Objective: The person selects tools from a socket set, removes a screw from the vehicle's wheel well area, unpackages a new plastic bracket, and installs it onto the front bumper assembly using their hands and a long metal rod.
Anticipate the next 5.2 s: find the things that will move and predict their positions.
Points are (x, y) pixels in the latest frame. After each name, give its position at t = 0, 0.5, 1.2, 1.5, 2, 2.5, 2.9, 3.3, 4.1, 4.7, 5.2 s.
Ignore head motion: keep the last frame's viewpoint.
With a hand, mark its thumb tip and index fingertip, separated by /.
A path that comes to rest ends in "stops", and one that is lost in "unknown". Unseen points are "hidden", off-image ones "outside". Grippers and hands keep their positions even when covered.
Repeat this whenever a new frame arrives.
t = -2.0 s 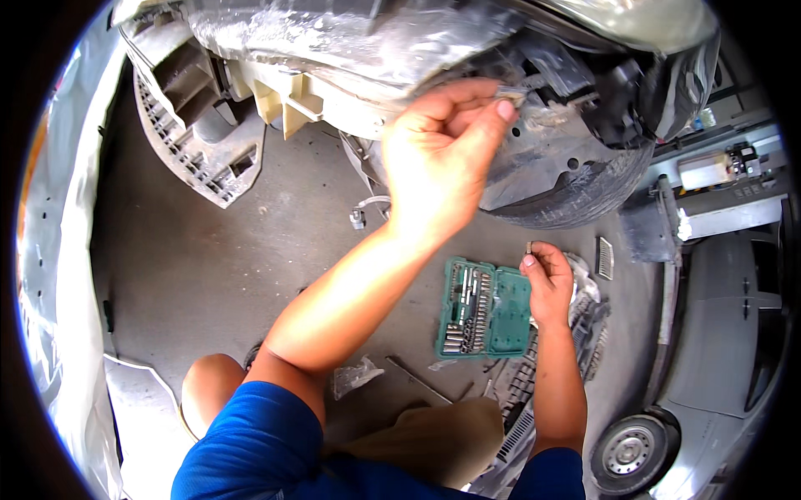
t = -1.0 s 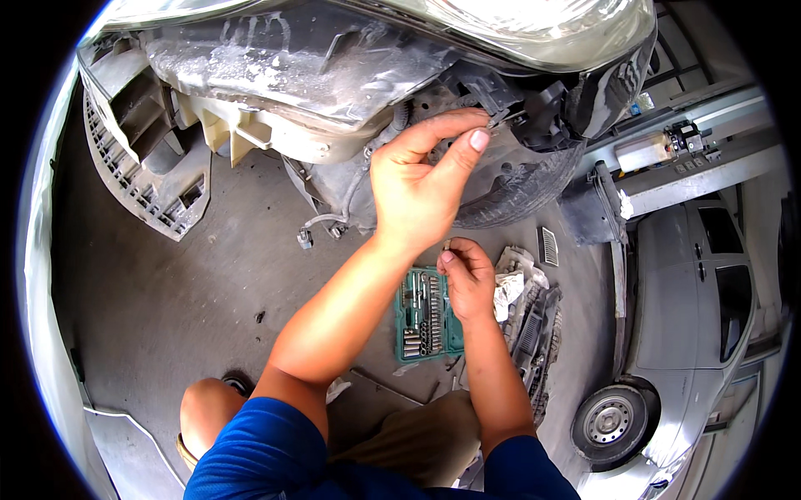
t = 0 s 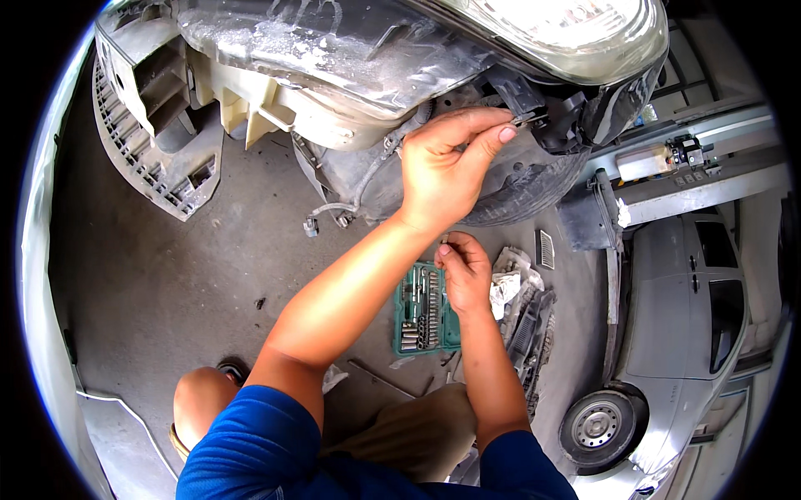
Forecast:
small metal screw: (444, 239) hidden hidden hidden hidden hidden hidden hidden hidden (557, 145) (561, 140)
left hand: (508, 133)/(504, 122) (517, 140)/(511, 130) (514, 151)/(512, 140) (520, 146)/(517, 131) (528, 130)/(526, 121) (527, 125)/(525, 114) (523, 127)/(525, 122) (526, 121)/(527, 112) (524, 132)/(534, 111) (521, 141)/(531, 111) (524, 144)/(531, 114)
right hand: (441, 249)/(443, 239) (437, 249)/(437, 240) (455, 241)/(462, 227) (436, 252)/(446, 239) (437, 249)/(449, 229) (444, 254)/(443, 243) (447, 252)/(447, 243) (442, 253)/(442, 243) (505, 234)/(507, 223) (555, 154)/(569, 145) (557, 150)/(569, 145)

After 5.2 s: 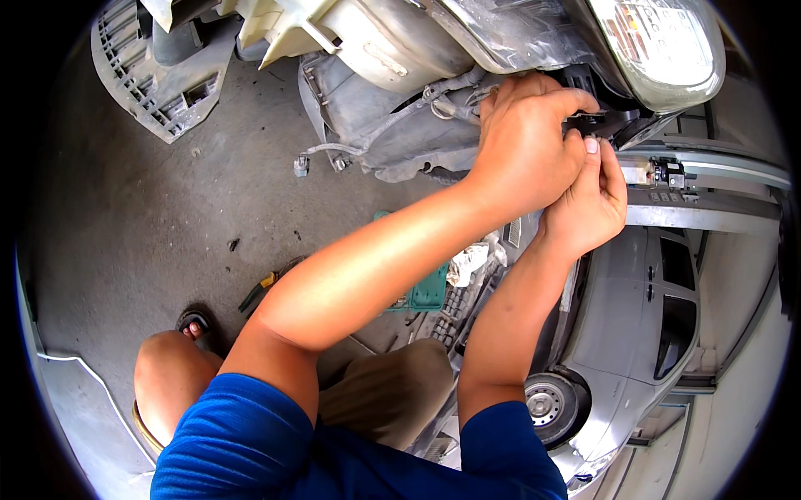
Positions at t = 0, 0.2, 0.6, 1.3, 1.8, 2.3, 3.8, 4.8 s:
long metal T-handle socket wrench: (358, 343) (358, 343) (358, 343) (358, 343) (358, 343) (358, 343) (346, 330) (670, 316)
left hand: (570, 130)/(583, 106) (569, 125)/(583, 103) (574, 131)/(585, 107) (572, 132)/(586, 110) (577, 134)/(587, 108) (586, 143)/(582, 105) unknown
right hand: (590, 142)/(598, 141) (596, 143)/(599, 141) (594, 142)/(597, 139) (596, 141)/(591, 140) (596, 134)/(588, 143) (590, 142)/(595, 138) (367, 357)/(369, 349) (578, 317)/(590, 301)

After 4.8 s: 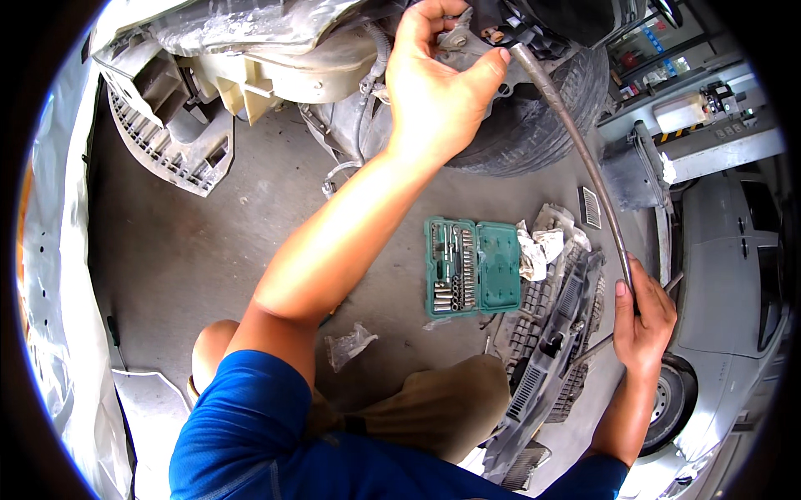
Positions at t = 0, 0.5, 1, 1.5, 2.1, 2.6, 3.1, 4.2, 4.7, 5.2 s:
long metal T-handle socket wrench: (592, 169) (601, 150) (616, 160) (612, 153) (610, 153) (601, 147) (602, 149) (595, 142) (585, 148) (595, 146)
left hand: (504, 52)/(464, 9) (504, 56)/(462, 13) (524, 59)/(470, 18) (520, 55)/(472, 15) (511, 57)/(468, 15) (509, 58)/(469, 16) (507, 59)/(471, 16) (482, 43)/(446, 23) (483, 40)/(466, 28) (471, 20)/(477, 43)
right hand: (626, 282)/(634, 255) (650, 281)/(662, 248) (707, 344)/(676, 283) (656, 307)/(666, 254) (648, 277)/(659, 250) (656, 267)/(655, 232) (663, 256)/(662, 223) (654, 235)/(647, 207) (626, 237)/(629, 213) (641, 232)/(630, 208)

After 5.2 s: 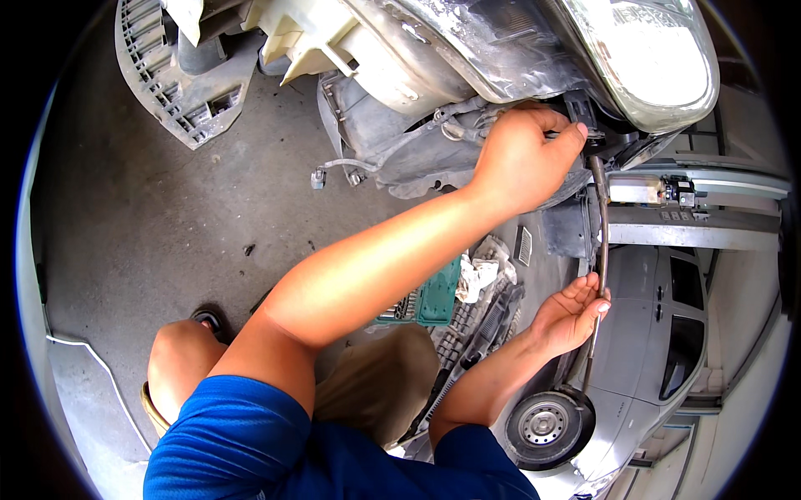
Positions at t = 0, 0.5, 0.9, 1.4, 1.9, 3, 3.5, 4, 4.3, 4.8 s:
left hand: (582, 133)/(567, 143) (580, 138)/(567, 140) (584, 144)/(568, 133) (583, 144)/(568, 134) (578, 145)/(569, 135) (577, 144)/(568, 134) (580, 145)/(568, 134) (578, 147)/(567, 136) (590, 161)/(567, 136) (566, 184)/(551, 162)
right hand: (605, 308)/(601, 290) (601, 299)/(606, 288) (612, 308)/(605, 293) (611, 307)/(613, 290) (619, 306)/(617, 282) (615, 289)/(619, 271) (624, 290)/(621, 269) (620, 294)/(618, 267) (621, 286)/(617, 264) (615, 279)/(604, 264)

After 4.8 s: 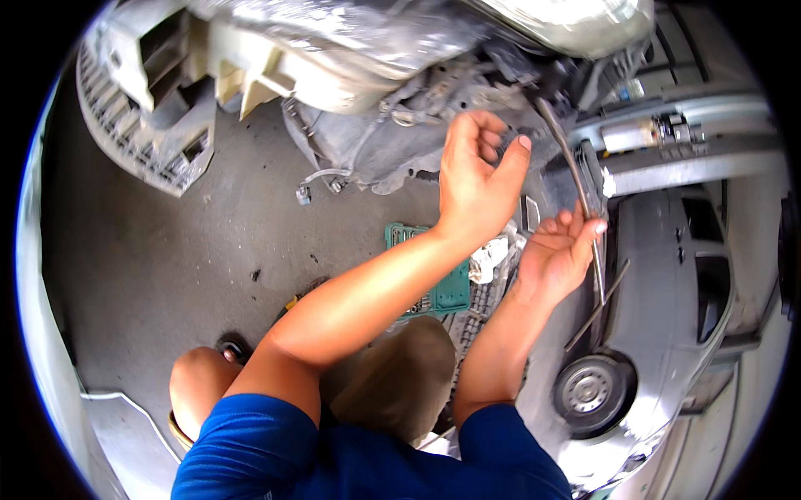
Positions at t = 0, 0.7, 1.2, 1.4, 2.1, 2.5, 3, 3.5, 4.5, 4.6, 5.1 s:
long metal T-handle socket wrench: (583, 194) (570, 219) (574, 223) (586, 230) (580, 225) (584, 200) (587, 196) (591, 198) (569, 233) (566, 239) (539, 247)
left hand: (524, 141)/(503, 123) (578, 171)/(582, 192) (612, 281)/(605, 290) (611, 274)/(602, 285) (620, 263)/(605, 282) (624, 263)/(607, 291) (605, 261)/(596, 266) (508, 118)/(532, 81) (507, 127)/(520, 104) (508, 132)/(514, 108) (525, 135)/(508, 112)
right hand: (606, 227)/(592, 214) (575, 320)/(592, 308) (603, 303)/(606, 287) (570, 368)/(567, 361) (592, 309)/(602, 279) (617, 319)/(647, 300) (617, 313)/(624, 287) (616, 305)/(631, 287) (619, 309)/(614, 294) (608, 316)/(609, 297) (601, 313)/(582, 308)

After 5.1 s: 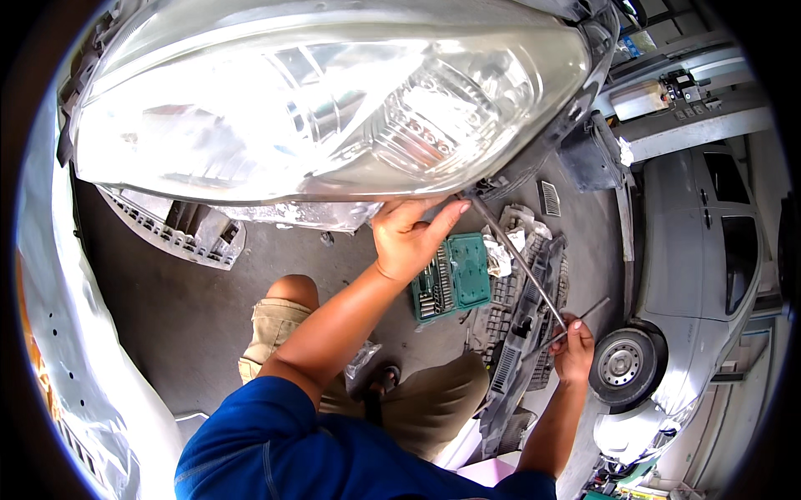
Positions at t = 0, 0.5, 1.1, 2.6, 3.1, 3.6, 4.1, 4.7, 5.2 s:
long metal T-handle socket wrench: (522, 262) (514, 241) (526, 251) (538, 286) (518, 286) (494, 265) (533, 273) (531, 287) (535, 287)
left hand: (464, 207)/(445, 193) (443, 182)/(423, 167) (434, 172)/(418, 165) (426, 165)/(416, 162) (424, 162)/(407, 155) (422, 164)/(408, 157) (429, 167)/(416, 161) (431, 165)/(416, 160) (430, 168)/(416, 154)
right hand: (579, 321)/(565, 313) (568, 319)/(581, 302) (563, 318)/(582, 297) (565, 329)/(558, 315) (536, 312)/(538, 294) (520, 329)/(535, 313) (571, 319)/(575, 296) (568, 322)/(563, 304) (575, 321)/(549, 334)

